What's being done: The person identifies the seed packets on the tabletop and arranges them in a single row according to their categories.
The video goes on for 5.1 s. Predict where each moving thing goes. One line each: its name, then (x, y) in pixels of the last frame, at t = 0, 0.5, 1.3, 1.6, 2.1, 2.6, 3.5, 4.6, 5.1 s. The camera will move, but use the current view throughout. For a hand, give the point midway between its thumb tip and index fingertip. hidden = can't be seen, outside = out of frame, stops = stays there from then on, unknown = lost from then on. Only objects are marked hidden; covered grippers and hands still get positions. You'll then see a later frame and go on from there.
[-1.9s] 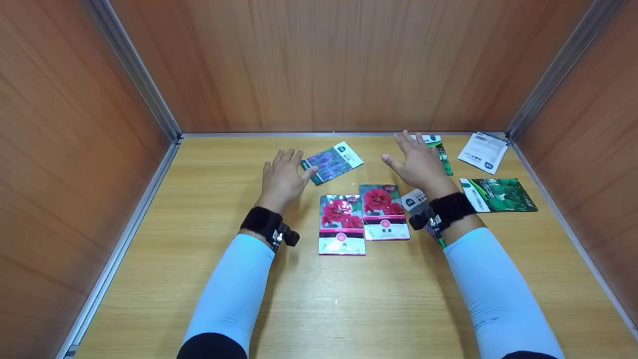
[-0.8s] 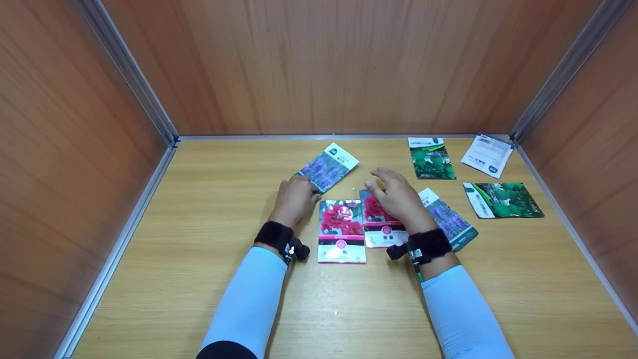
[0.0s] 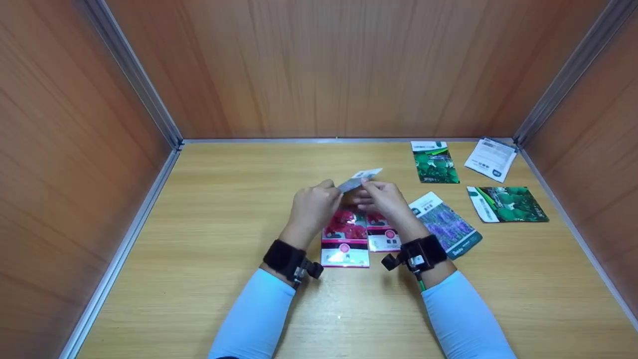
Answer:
purple lavender seed packet: (357, 181) (349, 173) (351, 165) (352, 164) (351, 164) (327, 168) (269, 191) (235, 186) (235, 189)
left hand: (335, 194) (350, 206) (326, 181) (327, 183) (327, 184) (302, 180) (255, 195) (238, 205) (240, 213)
right hand: (355, 183) (356, 186) (362, 179) (363, 181) (364, 180) (362, 184) (412, 189) (440, 213) (444, 212)

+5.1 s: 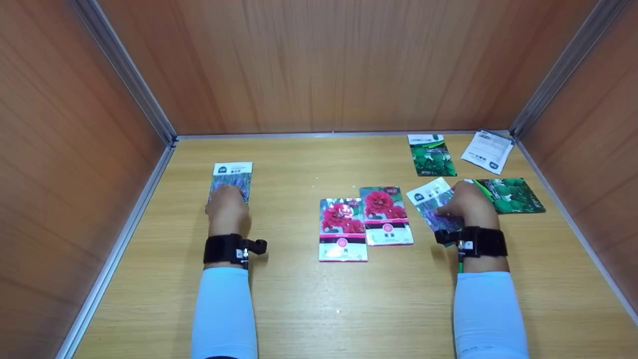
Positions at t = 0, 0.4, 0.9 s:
purple lavender seed packet: (441, 208) (444, 203) (444, 188)
right hand: (441, 204) (448, 188) (457, 172)

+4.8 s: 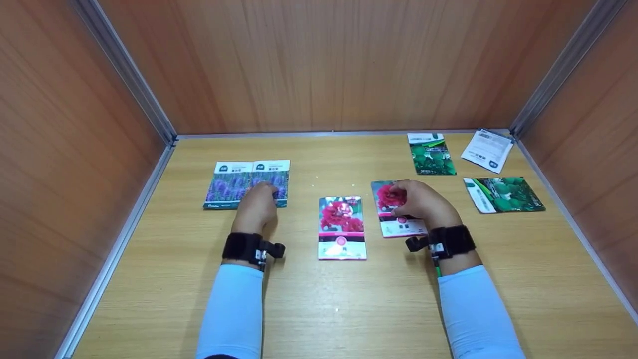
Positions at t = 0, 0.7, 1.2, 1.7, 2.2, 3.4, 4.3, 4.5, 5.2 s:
red flower seed packet: (342, 227) (342, 227) (341, 228) (321, 197) (312, 186) (308, 183) stops
red flower seed packet: (399, 208) (399, 208) (399, 208) (399, 208) (399, 208) (399, 208) (389, 194) (377, 187) (364, 181)
left hand: (268, 199) (307, 200) (340, 233) (322, 211) (316, 207) (311, 200) stops
right hand: (386, 203) (386, 203) (386, 203) (386, 203) (386, 203) (385, 202) (385, 205) (378, 202) (359, 202)

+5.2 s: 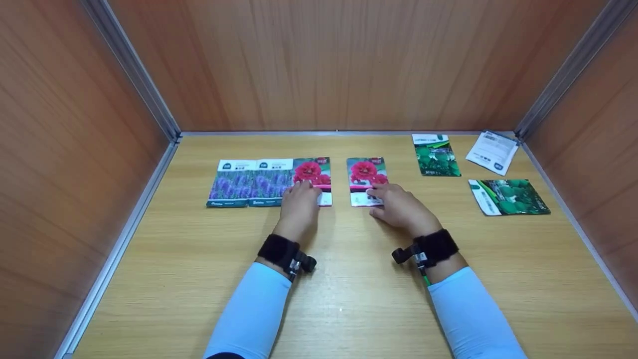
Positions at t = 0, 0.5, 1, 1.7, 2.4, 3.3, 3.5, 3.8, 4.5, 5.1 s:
red flower seed packet: (369, 182) (354, 181) stops
green herb seed packet: (436, 156) (436, 156) (436, 156) (436, 156) (436, 156) (422, 166) (413, 174) (417, 180) (405, 176) (391, 178)
right hand: (363, 203) (349, 203) (350, 205) (349, 205) (378, 186) (415, 185) (422, 188) (420, 182) (404, 188) (393, 192)

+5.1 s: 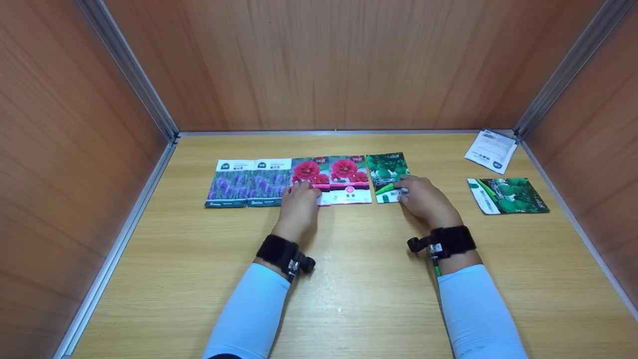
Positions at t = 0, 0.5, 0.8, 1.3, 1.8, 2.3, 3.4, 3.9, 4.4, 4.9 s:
green herb seed packet: (508, 195) (508, 195) (508, 195) (508, 195) (508, 194) (495, 193) (440, 175) (430, 176) stops
right hand: (392, 191) (388, 192) (387, 192) (415, 181) (447, 197) (443, 203) (428, 187) (422, 190) stops

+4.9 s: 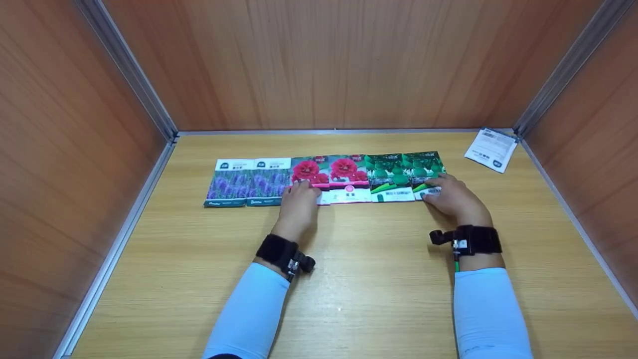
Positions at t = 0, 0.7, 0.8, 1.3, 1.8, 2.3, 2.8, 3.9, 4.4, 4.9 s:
pink flower seed packet with white back: (491, 150) (491, 150) (491, 150) (491, 149) (489, 165) (485, 168) hidden (492, 157) (490, 174) (495, 188)
right hand: (420, 189) (445, 174) (453, 171) (473, 175) (475, 185) (472, 182) unknown

